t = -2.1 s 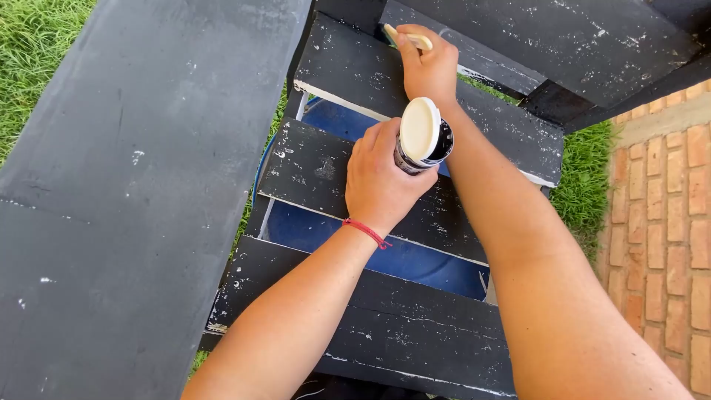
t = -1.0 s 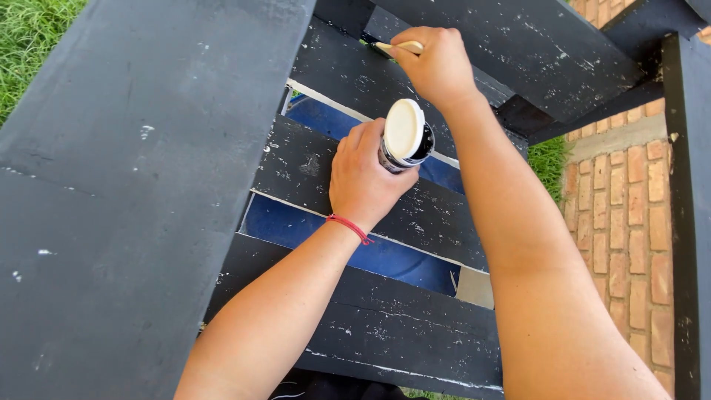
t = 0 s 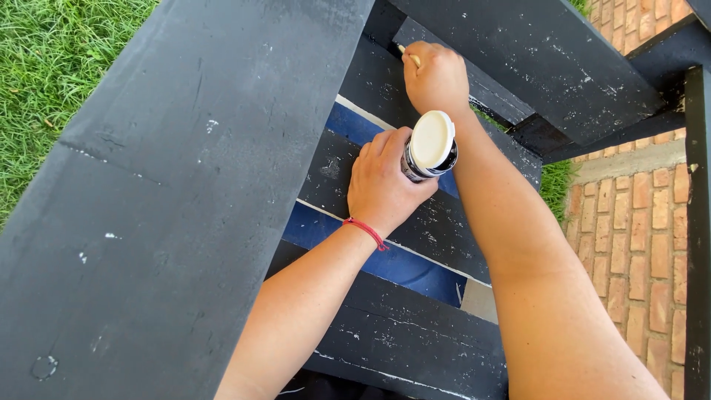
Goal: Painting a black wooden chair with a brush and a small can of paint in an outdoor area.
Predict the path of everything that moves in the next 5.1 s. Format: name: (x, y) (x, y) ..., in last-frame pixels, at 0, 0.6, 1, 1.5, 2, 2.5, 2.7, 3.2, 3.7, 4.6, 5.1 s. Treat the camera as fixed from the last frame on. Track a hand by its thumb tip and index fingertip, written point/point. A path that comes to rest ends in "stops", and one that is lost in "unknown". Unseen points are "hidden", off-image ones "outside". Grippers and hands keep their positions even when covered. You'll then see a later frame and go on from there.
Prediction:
small black paint jar with white flip lid: (429, 153) (431, 152) (431, 154) (461, 207) (471, 223) (476, 225) (478, 226) (475, 222) (444, 172) stops
paintbrush with pale wooden handle: (408, 56) (446, 66) (605, 182) (554, 323) (551, 340) (535, 313) (515, 291) (513, 283) (600, 206) (465, 84) (462, 87)
left hand: (435, 177)/(413, 136) (434, 178)/(413, 137) (439, 177)/(419, 133) (459, 197)/(467, 175) (469, 212)/(477, 194) (475, 224)/(476, 195) (478, 228)/(477, 197) (475, 224)/(474, 192) (456, 194)/(436, 144) (447, 197)/(435, 151) (446, 198)/(434, 152)
right hand: (409, 56)/(408, 61) (449, 69)/(447, 66) (643, 203)/(621, 188) (576, 344)/(577, 333) (560, 359)/(560, 350) (542, 322)/(542, 317) (517, 295)/(517, 290) (515, 290)/(515, 281) (601, 220)/(602, 208) (471, 88)/(467, 83) (469, 89)/(466, 87)

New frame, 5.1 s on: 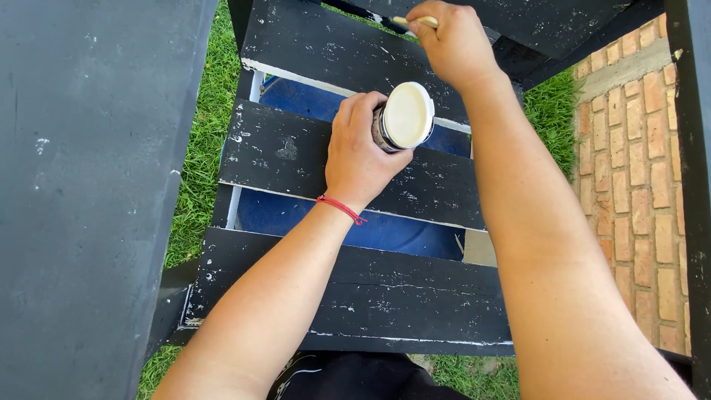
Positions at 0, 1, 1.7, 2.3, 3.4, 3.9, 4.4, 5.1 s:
paintbrush with pale wooden handle: (408, 22) (395, 23) (383, 14) (390, 16) (444, 33) (429, 40) (432, 36) (453, 41)
right hand: (415, 23)/(413, 21) (399, 26)/(402, 28) (388, 17)/(384, 13) (394, 13)/(390, 8) (451, 36)/(447, 30) (432, 45)/(430, 40) (436, 41)/(435, 36) (461, 43)/(457, 38)

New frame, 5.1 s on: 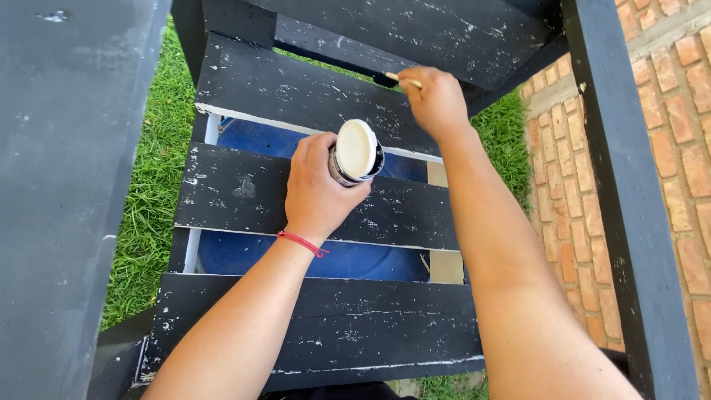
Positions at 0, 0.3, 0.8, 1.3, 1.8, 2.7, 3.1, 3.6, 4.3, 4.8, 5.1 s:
small black paint jar with white flip lid: (355, 158) (357, 158) (355, 157) (354, 158) (355, 158) (356, 159) (354, 158) (354, 158) (359, 160) (403, 204) (401, 375)
paintbrush with pale wooden handle: (398, 79) (405, 88) (395, 79) (399, 84) (408, 100) (408, 100) (410, 101) (428, 100) (497, 364) outside outside
left hand: (371, 181)/(339, 142) (371, 182)/(340, 141) (364, 181)/(338, 142) (365, 182)/(337, 141) (366, 182)/(338, 142) (368, 181)/(340, 142) (368, 182)/(338, 141) (367, 183)/(338, 143) (374, 181)/(343, 146) (424, 232)/(397, 187) outside/(410, 349)
right hand: (405, 81)/(401, 77) (411, 90)/(408, 87) (397, 83)/(396, 78) (404, 92)/(403, 87) (406, 110)/(407, 104) (405, 115)/(405, 107) (412, 114)/(411, 109) (426, 107)/(429, 103) (501, 385)/(503, 372) outside outside

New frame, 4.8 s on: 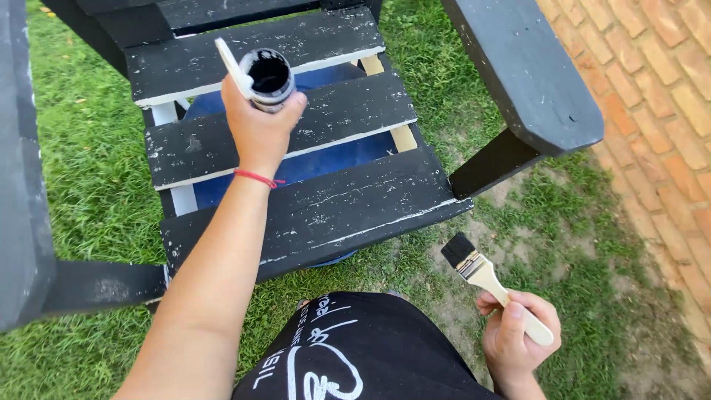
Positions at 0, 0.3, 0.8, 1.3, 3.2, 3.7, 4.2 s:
small black paint jar with white flip lid: (265, 79) (315, 203) (487, 331) (474, 316) outside outside outside
paintbrush with pale wooden handle: (495, 289) (544, 275) (470, 254) (425, 300) (632, 388) outside outside
left hand: (298, 95)/(254, 68) (350, 217)/(316, 183) (527, 346)/(475, 292) (517, 387)/(457, 331) unknown
right hand: (513, 304)/(513, 296) (562, 292)/(565, 279) (500, 259)/(480, 252) (461, 297)/(449, 282) outside outside outside

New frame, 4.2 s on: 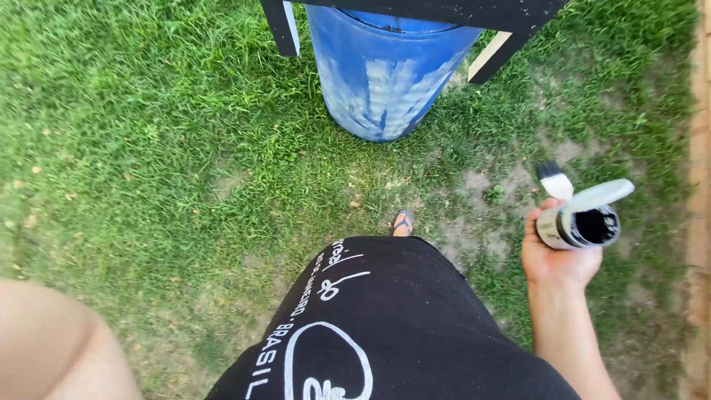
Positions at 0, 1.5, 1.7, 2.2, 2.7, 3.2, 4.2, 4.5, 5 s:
small black paint jar with white flip lid: (578, 224) (281, 102) (263, 90) (200, 45) (131, 18) (115, 14) outside outside outside
paintbrush with pale wooden handle: (560, 190) outside outside outside outside outside outside outside outside
right hand: (587, 217)/(575, 198) (380, 1)/outside outside outside outside outside outside outside outside

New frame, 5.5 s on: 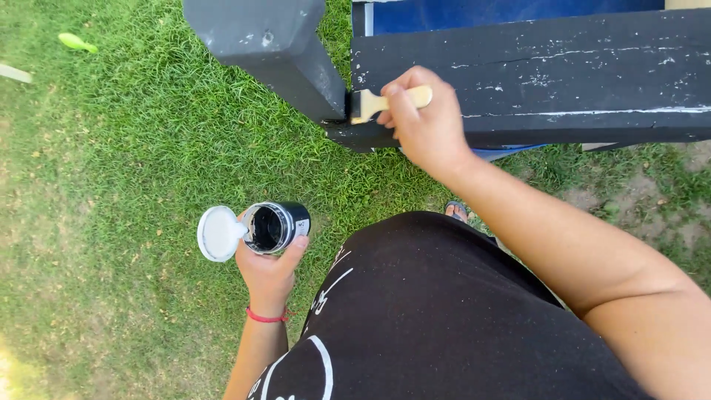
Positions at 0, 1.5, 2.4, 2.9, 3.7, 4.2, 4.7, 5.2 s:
small black paint jar with white flip lid: (276, 226) (294, 222) (298, 224) (291, 225) stops
paintbrush with pale wooden handle: (386, 103) (373, 113) (412, 86) (384, 59) (390, 84) (398, 98) (386, 87) (396, 95)
left hand: (303, 236)/(264, 210) (322, 235)/(278, 200) (329, 234)/(283, 200) (321, 235)/(283, 207) (319, 236)/(282, 208) (316, 237)/(272, 203) (319, 237)/(277, 209) (315, 237)/(277, 210)
right hand: (394, 87)/(387, 98) (385, 128)/(371, 119) (422, 76)/(408, 77) (410, 46)/(396, 47) (396, 84)/(386, 81) (406, 97)/(396, 95) (394, 74)/(379, 79) (415, 79)/(398, 85)

